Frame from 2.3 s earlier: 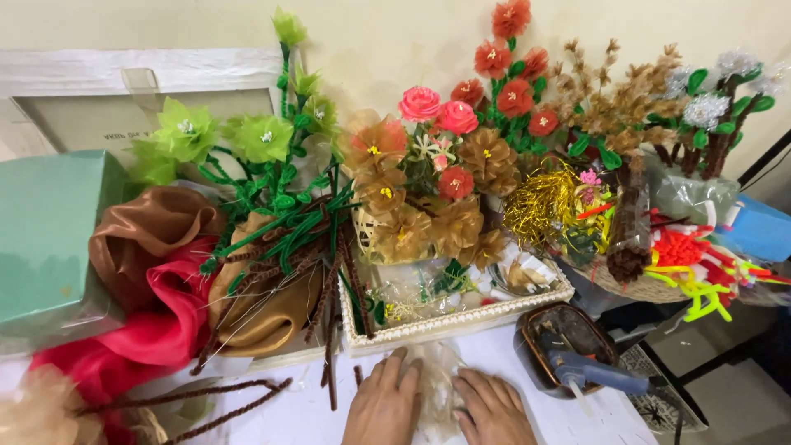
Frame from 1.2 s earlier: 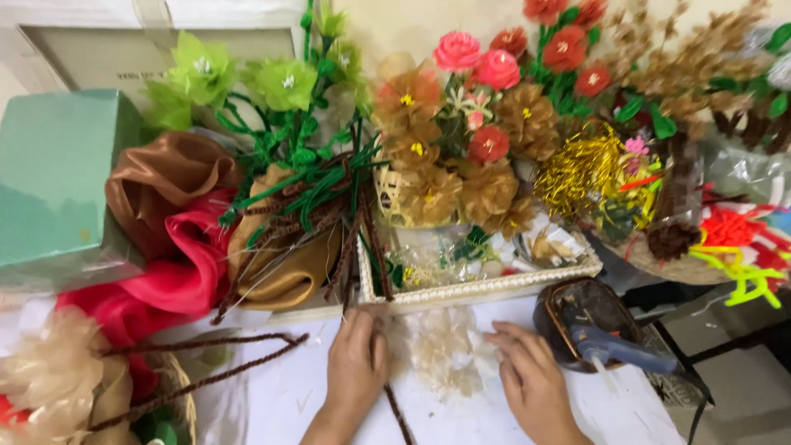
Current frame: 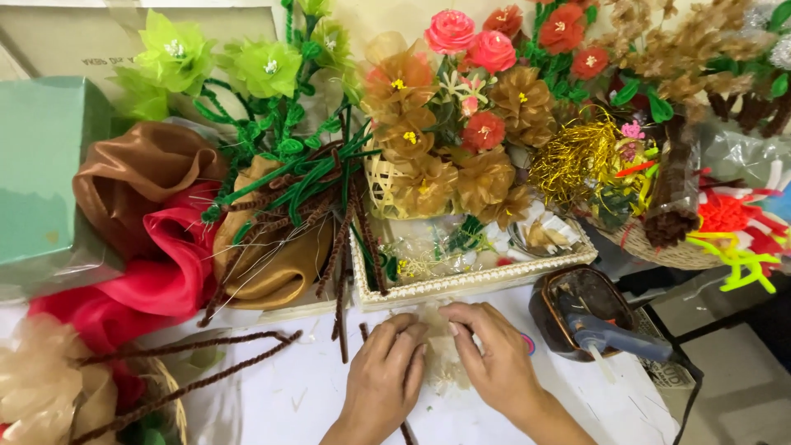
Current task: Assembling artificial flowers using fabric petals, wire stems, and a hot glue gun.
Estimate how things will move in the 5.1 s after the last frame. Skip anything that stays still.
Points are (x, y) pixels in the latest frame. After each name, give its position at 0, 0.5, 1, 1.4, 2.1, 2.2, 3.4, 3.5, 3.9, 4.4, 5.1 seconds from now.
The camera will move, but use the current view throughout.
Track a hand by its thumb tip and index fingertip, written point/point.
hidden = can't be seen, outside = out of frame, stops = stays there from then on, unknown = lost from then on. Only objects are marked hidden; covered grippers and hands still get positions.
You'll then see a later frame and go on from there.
pile of sheer beige fabric petals: (440, 346) (437, 347) (426, 344) (414, 339) stops
left hand: (420, 348)/(423, 328) (436, 358)/(427, 311) (421, 349)/(428, 334) (411, 339)/(414, 329) (415, 342)/(418, 345) (411, 334)/(418, 333) (400, 343)/(395, 352) (400, 347)/(395, 353) (387, 339)/(392, 351) (388, 340)/(391, 348) (381, 341)/(379, 351)
right hand: (458, 327)/(444, 314) (459, 327)/(442, 322) (414, 337)/(395, 321) (416, 330)/(411, 307) (414, 341)/(399, 306) (414, 329)/(401, 303) (408, 338)/(398, 313) (409, 340)/(399, 315) (422, 322)/(415, 315) (461, 304)/(448, 297) (497, 330)/(481, 315)

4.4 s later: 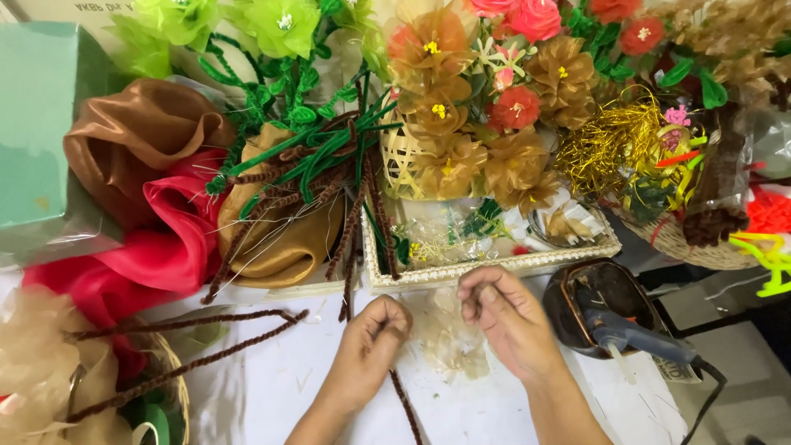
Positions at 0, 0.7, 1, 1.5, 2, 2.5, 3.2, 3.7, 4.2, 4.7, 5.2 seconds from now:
pile of sheer beige fabric petals: (446, 334) (446, 334) (446, 334) (446, 334) (446, 334) (446, 334) (446, 334) (429, 328) (415, 324) (387, 328) (381, 333)
small stack of golden-brown fabric petals: (564, 226) (564, 226) (564, 226) (564, 226) (564, 226) (558, 223) (586, 233) (552, 316) (496, 322) (505, 311) (498, 312)
left hand: (400, 328)/(403, 336) (395, 329)/(392, 341) (372, 318)/(382, 342) (373, 303)/(362, 313) (326, 285)/(324, 303) (305, 275)/(297, 272) (326, 301)/(331, 290) (502, 357)/(508, 341) (441, 345)/(455, 328) (461, 356)/(462, 327) (452, 349)/(452, 312)
right hand: (480, 295)/(466, 287) (517, 325)/(501, 308) (509, 349)/(494, 325) (515, 353)/(490, 337) (601, 240)/(551, 218) (562, 231)/(539, 220) (595, 233)/(580, 238) (570, 353)/(549, 327) (507, 330)/(495, 317) (512, 326)/(507, 307) (509, 324)/(495, 311)

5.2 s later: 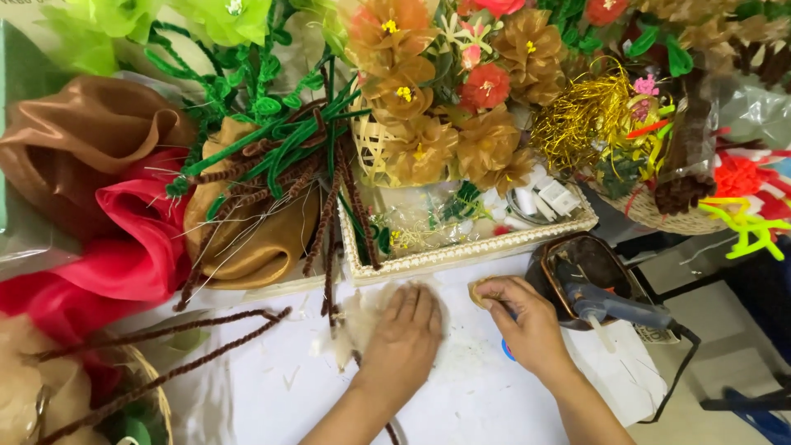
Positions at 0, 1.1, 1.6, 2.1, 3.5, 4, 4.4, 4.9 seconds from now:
small stack of golden-brown fabric petals: (480, 293) (470, 309) stops
left hand: (437, 333)/(435, 296) (374, 290)/(372, 301) (275, 334)/(307, 373) (313, 287)/(301, 293) (286, 230)/(289, 220) (274, 232)/(277, 218) (270, 228)/(271, 216) (276, 226)/(277, 216)
right hand: (492, 304)/(478, 292) (511, 291)/(495, 278) (531, 296)/(518, 278) (504, 272)/(501, 247) (495, 210)/(506, 159) (459, 255)/(447, 220) (473, 249)/(469, 212) (481, 204)/(495, 159)

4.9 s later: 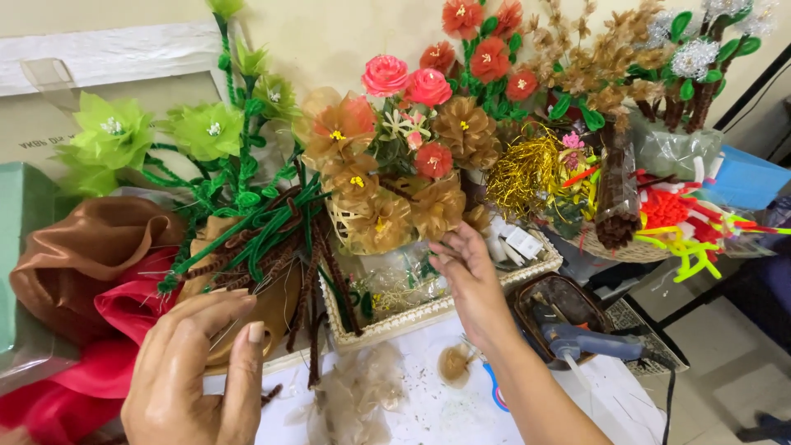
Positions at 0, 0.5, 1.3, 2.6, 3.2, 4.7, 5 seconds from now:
left hand: (249, 318)/(251, 308) (255, 315)/(257, 306) (259, 314)/(260, 305) (252, 319)/(253, 306) (285, 319)/(282, 292) outside (404, 443)/(469, 442)
right hand: (447, 264)/(454, 222) (434, 239)/(472, 203) (438, 239)/(478, 197) (433, 235)/(461, 185) (443, 273)/(460, 231) (469, 365)/(451, 349) outside/(408, 399)

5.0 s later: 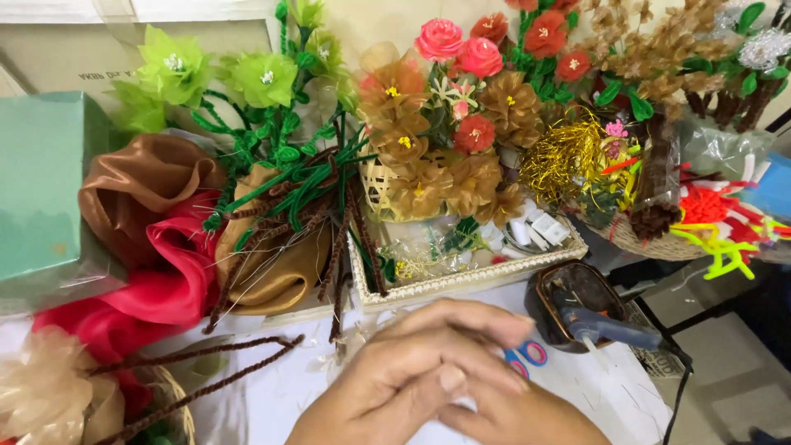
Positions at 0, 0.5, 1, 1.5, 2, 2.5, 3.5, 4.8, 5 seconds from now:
left hand: (458, 373)/(516, 383) (212, 323)/(214, 268) (329, 388)/(357, 328) (393, 393)/(427, 355) (462, 419)/(507, 369) (326, 291)/(336, 249) (422, 260)/(412, 211) (405, 253)/(392, 203) (400, 252)/(388, 203)
right hand: (439, 407)/(426, 361) (437, 343)/(428, 331) (423, 351)/(406, 323) (414, 359)/(405, 350) (469, 347)/(454, 347) (498, 444)/outside (481, 207)/(494, 187) (433, 230)/(443, 213) (435, 223)/(458, 191)

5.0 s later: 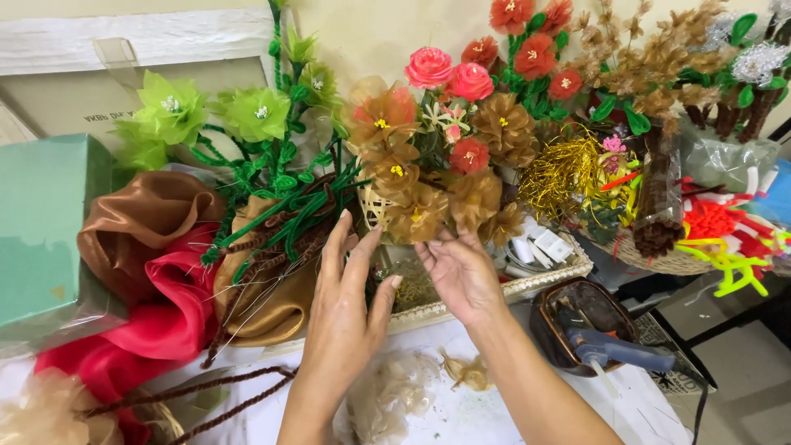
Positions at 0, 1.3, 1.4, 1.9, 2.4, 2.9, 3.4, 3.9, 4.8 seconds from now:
right hand: (432, 244)/(453, 212) (429, 259)/(424, 206) (426, 259)/(420, 209) (418, 251)/(418, 198) (478, 253)/(495, 215) (457, 247)/(479, 195) (521, 181)/(546, 159) (572, 148)/(542, 143) (575, 165)/(542, 150)

